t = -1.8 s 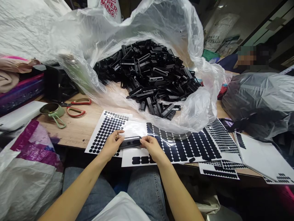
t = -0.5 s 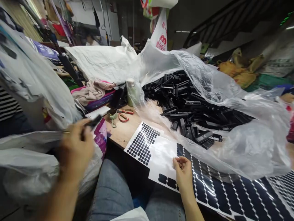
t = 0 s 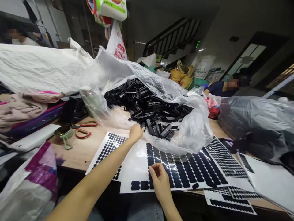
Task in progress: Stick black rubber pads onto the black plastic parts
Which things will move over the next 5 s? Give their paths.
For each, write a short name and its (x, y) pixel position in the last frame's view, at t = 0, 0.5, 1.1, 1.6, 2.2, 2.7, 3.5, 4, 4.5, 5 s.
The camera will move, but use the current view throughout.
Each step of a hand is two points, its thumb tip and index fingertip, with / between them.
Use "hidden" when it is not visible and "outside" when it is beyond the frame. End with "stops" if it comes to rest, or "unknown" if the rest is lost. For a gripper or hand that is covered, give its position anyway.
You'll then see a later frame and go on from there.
black plastic part: hidden (136, 123) (124, 159) (124, 159) (135, 164) (135, 165) (135, 165) (134, 167) hidden hidden
left hand: (144, 128)/(141, 127) (134, 129)/(132, 124) (126, 163)/(128, 154) (126, 162)/(128, 154) (133, 168)/(135, 160) (133, 170)/(135, 161) stops
right hand: (151, 166)/(151, 169) (124, 165)/(121, 164) (134, 155)/(134, 158) (133, 155)/(132, 156) (140, 185)/(137, 186) (148, 162)/(152, 159) (148, 162)/(152, 161) (146, 162)/(153, 161) (150, 162)/(157, 158) (158, 166)/(159, 165)

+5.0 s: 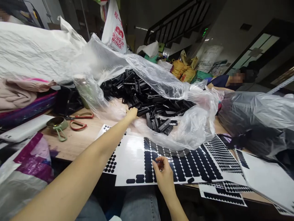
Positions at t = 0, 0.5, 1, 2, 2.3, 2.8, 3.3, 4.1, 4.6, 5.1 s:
black plastic part: (142, 112) (127, 110) (121, 154) (136, 159) (135, 158) (135, 160) (135, 160) (135, 160) (135, 162) hidden
left hand: (141, 115)/(139, 111) (124, 116)/(123, 109) (121, 158)/(123, 147) (133, 163)/(133, 153) (134, 163)/(134, 153) (133, 165)/(136, 154) (134, 164)/(135, 154) (134, 165)/(135, 154) (131, 167)/(133, 156) (62, 137)/(61, 128)
right hand: (154, 161)/(156, 160) (120, 145)/(118, 145) (131, 150)/(132, 152) (143, 179)/(146, 175) (144, 179)/(142, 180) (151, 158)/(157, 159) (151, 159)/(158, 160) (151, 159)/(155, 160) (149, 160)/(155, 162) (148, 160)/(152, 158)

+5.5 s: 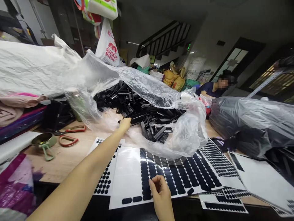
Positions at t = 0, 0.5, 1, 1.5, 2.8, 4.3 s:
black plastic part: (131, 120) (130, 162) (95, 171) (93, 172) (137, 164) (129, 157)
sheet of oval black rubber pads: (167, 175) (167, 175) (167, 175) (167, 175) (167, 175) (166, 167)
left hand: (135, 120)/(133, 118) (125, 166)/(130, 165) (94, 173)/(92, 166) (89, 173)/(87, 164) unknown
right hand: (150, 180)/(152, 184) (132, 164)/(137, 148) (118, 153)/(118, 155) (116, 156)/(115, 158) (145, 162)/(146, 165) (145, 182)/(138, 176)

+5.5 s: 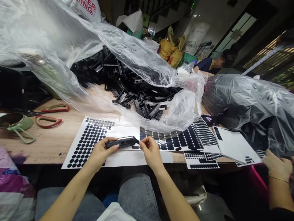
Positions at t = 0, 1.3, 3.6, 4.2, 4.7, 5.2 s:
black plastic part: hidden hidden (139, 101) (73, 138) (88, 164) (96, 163)
left hand: (119, 145)/(117, 140) (120, 147)/(119, 141) (149, 109)/(145, 107) (73, 139)/(76, 140) (93, 151)/(94, 161) (101, 151)/(101, 161)
right hand: (141, 141)/(143, 143) (142, 141)/(143, 144) (147, 148)/(149, 150) (105, 155)/(105, 156) (100, 153)/(100, 157) (109, 154)/(107, 157)

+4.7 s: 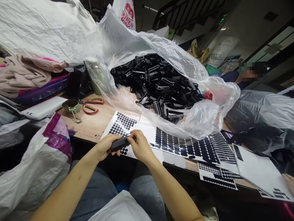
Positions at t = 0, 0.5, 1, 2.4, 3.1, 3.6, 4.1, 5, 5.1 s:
black plastic part: (121, 143) (126, 144) (138, 138) (143, 146) (100, 144) hidden hidden hidden hidden
left hand: (124, 135)/(124, 142) (129, 136)/(129, 144) (139, 132)/(138, 138) (145, 140)/(142, 147) (91, 141)/(91, 147) (145, 106)/(141, 106) unknown
right hand: (130, 137)/(130, 140) (135, 140)/(135, 142) (154, 144)/(155, 143) (157, 143)/(156, 146) (139, 146)/(145, 141) (152, 148)/(152, 149) (148, 139)/(146, 139) (138, 131)/(138, 133) (139, 132)/(139, 134)

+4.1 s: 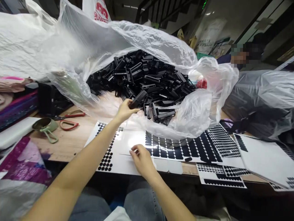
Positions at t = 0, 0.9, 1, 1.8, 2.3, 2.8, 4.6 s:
black plastic part: hidden (106, 150) (107, 151) (125, 151) (125, 150) (120, 153) hidden
right hand: (132, 151)/(130, 151) (116, 145)/(115, 148) (118, 146)/(117, 149) (148, 148)/(151, 145) (150, 146)/(150, 147) (125, 150)/(124, 153) (128, 159)/(133, 156)

